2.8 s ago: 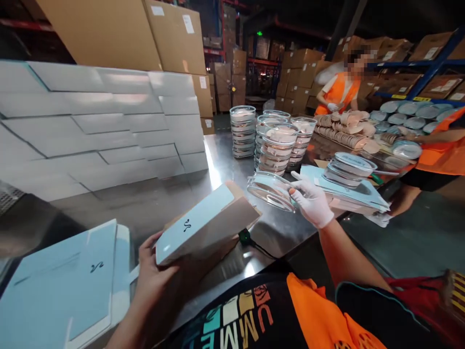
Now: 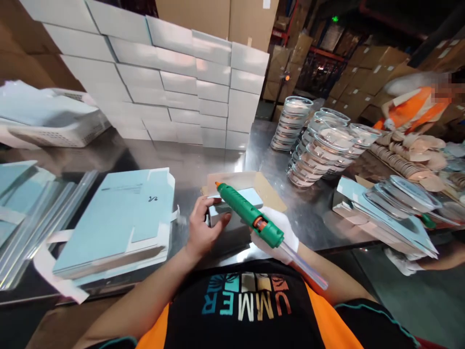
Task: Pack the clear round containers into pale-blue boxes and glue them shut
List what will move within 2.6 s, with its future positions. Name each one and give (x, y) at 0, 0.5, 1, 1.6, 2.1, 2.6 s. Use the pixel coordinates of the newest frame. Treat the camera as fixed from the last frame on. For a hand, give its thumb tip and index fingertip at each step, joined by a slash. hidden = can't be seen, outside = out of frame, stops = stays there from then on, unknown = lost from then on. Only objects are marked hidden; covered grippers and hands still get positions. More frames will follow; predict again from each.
green hot glue gun: (247, 211) (272, 198) (267, 204) (264, 199) stops
left hand: (226, 211)/(220, 202) (222, 212)/(214, 203) (214, 203)/(207, 196) (220, 217)/(214, 205) (223, 225)/(228, 210) (229, 241)/(240, 223)
right hand: (252, 230)/(251, 225) (264, 211)/(267, 213) (275, 191)/(270, 197) (250, 198)/(247, 196) (252, 222)/(246, 214) (237, 246)/(257, 190)

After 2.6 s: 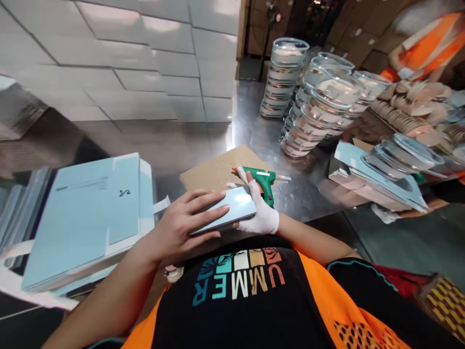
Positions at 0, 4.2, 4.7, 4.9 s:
pale-blue box: (225, 213) (122, 138) stops
pale-blue box: hidden (220, 197) (205, 193) (201, 201)
left hand: (218, 228)/(228, 209) (208, 200)/(192, 178) (162, 190)/(163, 171) (164, 188)/(165, 171)

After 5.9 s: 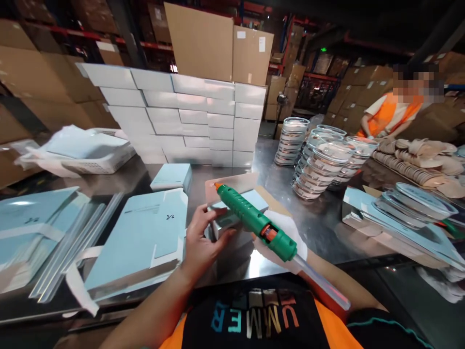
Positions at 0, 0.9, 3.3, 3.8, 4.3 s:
green hot glue gun: (254, 219) (286, 227) stops
pale-blue box: (234, 228) (242, 231) hidden hidden (240, 235)
clear round container: (333, 152) hidden (340, 138) (255, 223) (245, 226)

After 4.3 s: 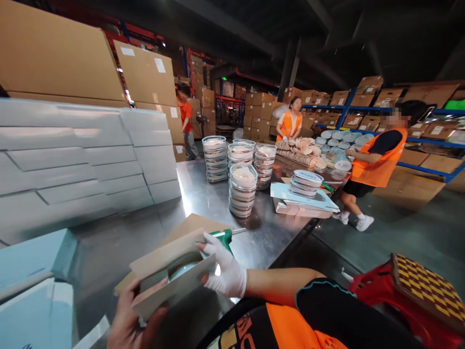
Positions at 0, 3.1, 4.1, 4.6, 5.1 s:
pale-blue box: (174, 286) (205, 263) (207, 261) (200, 251) hidden
left hand: (159, 305)/(154, 300) (188, 264)/(177, 260) (202, 276)/(210, 257) (185, 265)/(168, 257) unknown

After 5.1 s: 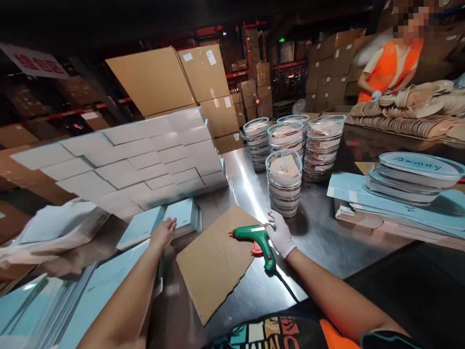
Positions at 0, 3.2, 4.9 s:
green hot glue gun: (254, 238) (254, 238) (219, 266)
pale-blue box: hidden (208, 259) (207, 279)
right hand: (266, 223)/(267, 212) (236, 288)/(222, 238) (227, 284)/(232, 282)

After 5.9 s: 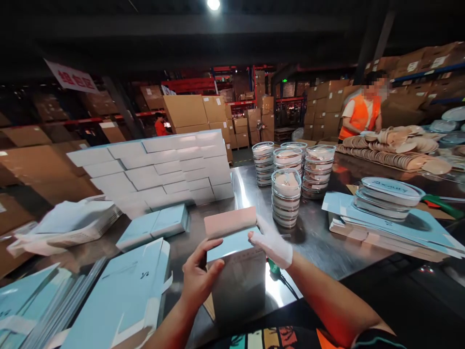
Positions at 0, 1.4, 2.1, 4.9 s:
green hot glue gun: (274, 269) (274, 269) (274, 269) (259, 243)
pale-blue box: (236, 269) (221, 269) (224, 236) hidden
left hand: (221, 256)/(218, 243) (222, 276)/(229, 246) (202, 256)/(190, 233) unknown
right hand: (247, 229)/(242, 220) (227, 281)/(222, 233) (293, 180)/(291, 183) (258, 254)/(264, 248)

